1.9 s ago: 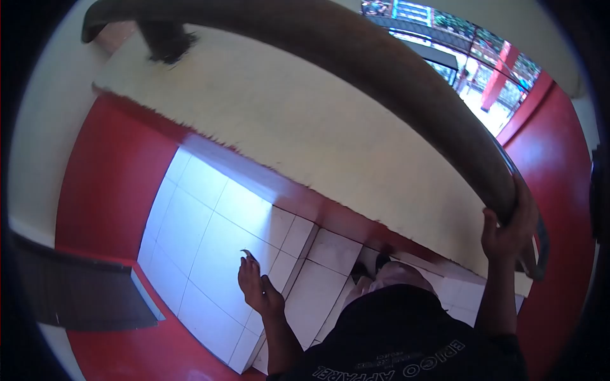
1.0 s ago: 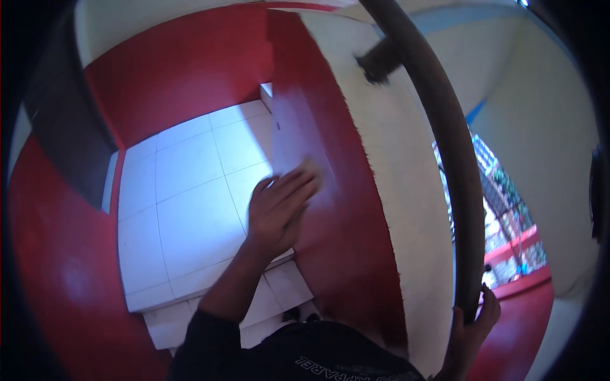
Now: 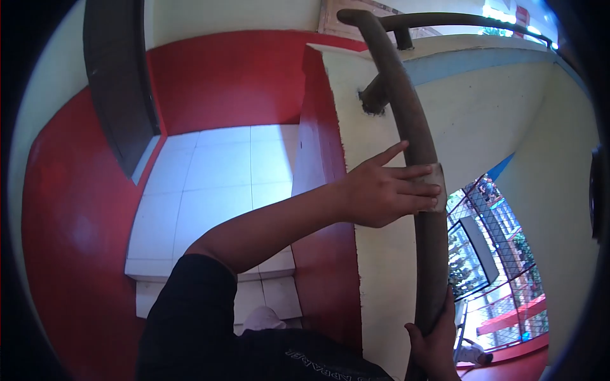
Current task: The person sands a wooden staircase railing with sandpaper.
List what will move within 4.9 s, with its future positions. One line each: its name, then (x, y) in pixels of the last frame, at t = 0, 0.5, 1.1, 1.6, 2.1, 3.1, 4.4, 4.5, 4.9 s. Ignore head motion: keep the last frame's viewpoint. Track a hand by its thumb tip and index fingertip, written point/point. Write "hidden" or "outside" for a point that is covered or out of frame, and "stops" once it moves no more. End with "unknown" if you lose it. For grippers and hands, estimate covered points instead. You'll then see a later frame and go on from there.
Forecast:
piece of sandpaper: (434, 187) (425, 109) (429, 170) (363, 139) (419, 145) (450, 115) (431, 227) (426, 206) (425, 188)
left hand: (411, 189)/(433, 185) (424, 121)/(428, 123) (405, 176)/(432, 164) (353, 133)/(354, 120) (417, 167)/(424, 140) (432, 134)/(447, 133) (405, 237)/(431, 239) (403, 222)/(428, 219) (404, 217)/(424, 215)

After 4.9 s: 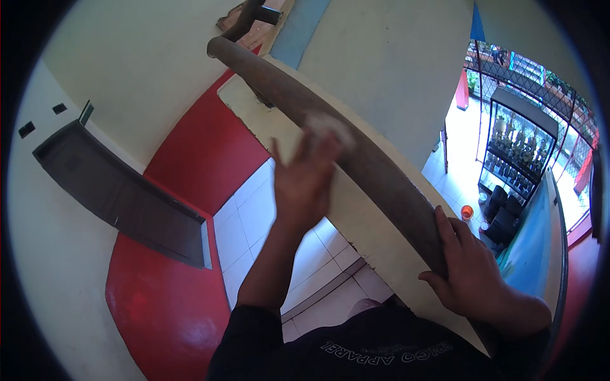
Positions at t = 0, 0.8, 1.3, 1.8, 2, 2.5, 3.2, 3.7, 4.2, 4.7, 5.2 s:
piece of sandpaper: (329, 131) (430, 300) (494, 309) (472, 271) (483, 287) (486, 309) (489, 263) (476, 244) (454, 216) (447, 205) (439, 208)
left hand: (334, 171)/(349, 154) (417, 315)/(420, 315) (292, 144)/(287, 89) (309, 131)/(309, 88) (310, 131)/(310, 87) (306, 129)/(310, 86) (325, 109)/(325, 83) (317, 105)/(318, 86) (306, 112)/(314, 86) (301, 114)/(316, 85) (305, 109)/(314, 87)
right hand: (426, 279)/(441, 212) (435, 328)/(433, 315) (470, 339)/(482, 315) (451, 311)/(469, 283) (453, 313)/(475, 289) (454, 318)/(477, 305) (476, 295)/(481, 260) (475, 272)/(471, 246) (467, 246)/(457, 216) (458, 237)/(452, 209) (444, 244)/(443, 210)

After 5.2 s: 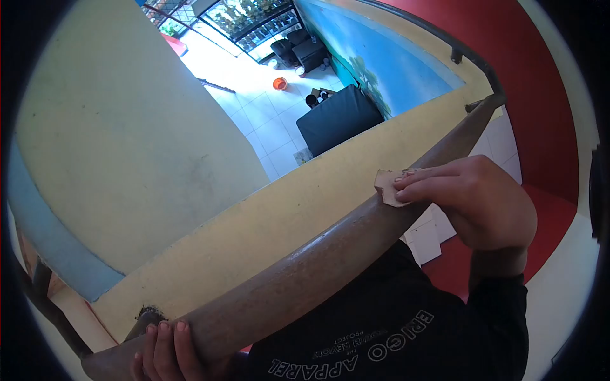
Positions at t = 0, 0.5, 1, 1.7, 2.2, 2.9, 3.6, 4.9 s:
piece of sandpaper: (389, 187) (364, 203) (392, 175) (393, 176) (430, 147) (419, 147) (405, 180) (285, 262)
left hand: (233, 356)/(174, 321) (240, 349)/(171, 327) (229, 360)/(173, 320) (232, 362)/(175, 322) (238, 364)/(175, 321) (233, 366)/(176, 322) (207, 345)/(176, 322) (230, 338)/(179, 325)
right hand: (436, 203)/(398, 186) (420, 199)/(385, 194) (447, 177)/(412, 172) (444, 174)/(412, 177) (446, 163)/(442, 141) (432, 169)/(416, 156) (432, 177)/(410, 171) (344, 299)/(299, 262)

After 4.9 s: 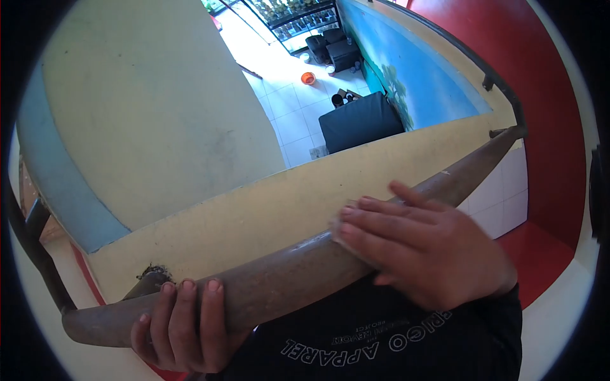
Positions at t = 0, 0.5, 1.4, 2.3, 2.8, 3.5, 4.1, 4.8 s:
piece of sandpaper: (341, 229) (340, 241) (436, 178) (527, 165) (512, 165) (543, 206) (548, 244) (484, 160)
left hand: (263, 307)/(204, 286) (257, 305)/(211, 283) (261, 321)/(200, 286) (270, 319)/(188, 284) (269, 311)/(185, 289) (263, 297)/(197, 285) (264, 292)/(197, 284) (281, 294)/(218, 280)
right hand: (389, 273)/(359, 229) (381, 282)/(343, 234) (445, 208)/(433, 173) (532, 186)/(529, 164) (517, 195)/(512, 173) (534, 231)/(542, 210) (541, 260)/(551, 249) (488, 182)/(483, 166)

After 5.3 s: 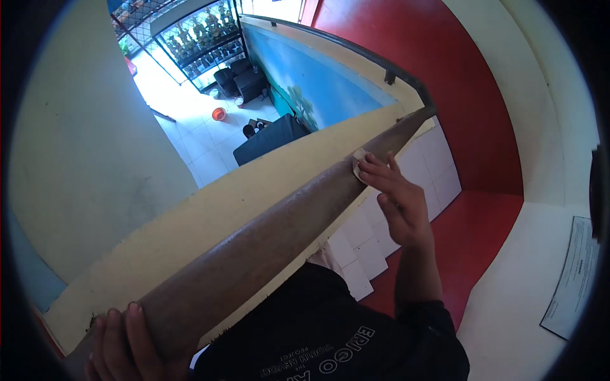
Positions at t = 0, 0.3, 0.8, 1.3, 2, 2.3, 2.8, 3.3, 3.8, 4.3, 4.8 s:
piece of sandpaper: (360, 165) (353, 166) (346, 166) (333, 163) (356, 147) (302, 177) (397, 160) (255, 378) hidden hidden (130, 380)
left hand: (183, 325)/(126, 307) (163, 323)/(124, 308) (171, 326)/(123, 308) (157, 315)/(121, 302) (170, 327)/(125, 310) (177, 320)/(127, 309) (201, 333)/(135, 311) outside unknown
right hand: (382, 186)/(367, 170) (377, 184)/(362, 170) (370, 189)/(351, 176) (370, 171)/(343, 163) (367, 161)/(349, 150) (345, 177)/(322, 171) (425, 169)/(420, 161) (314, 356)/(312, 346) (381, 204)/(375, 179) (340, 241)/(337, 180) (339, 241)/(337, 182)

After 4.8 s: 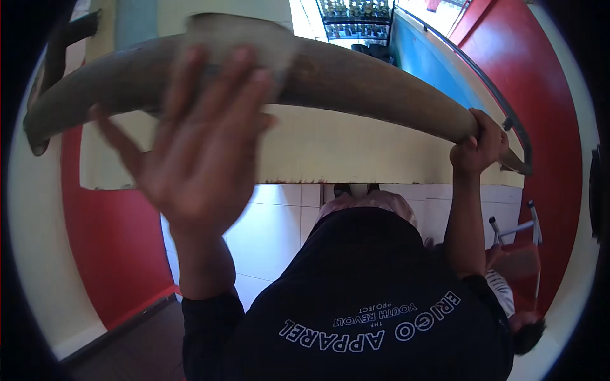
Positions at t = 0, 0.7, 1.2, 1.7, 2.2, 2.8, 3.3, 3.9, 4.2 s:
piece of sandpaper: (240, 52) (428, 56) (415, 54) (423, 48) (456, 75) (376, 20) (368, 51) (454, 88) (468, 94)
left hand: (228, 101)/(230, 71) (403, 69)/(399, 36) (418, 59)/(408, 55) (433, 69)/(423, 63) (465, 95)/(460, 88) (386, 40)/(374, 36) (376, 28)/(348, 38) (458, 88)/(450, 87) (477, 110)/(467, 100)
right hand: (469, 134)/(473, 109) (485, 156)/(504, 127) (491, 152)/(500, 131) (490, 158)/(499, 134) stops

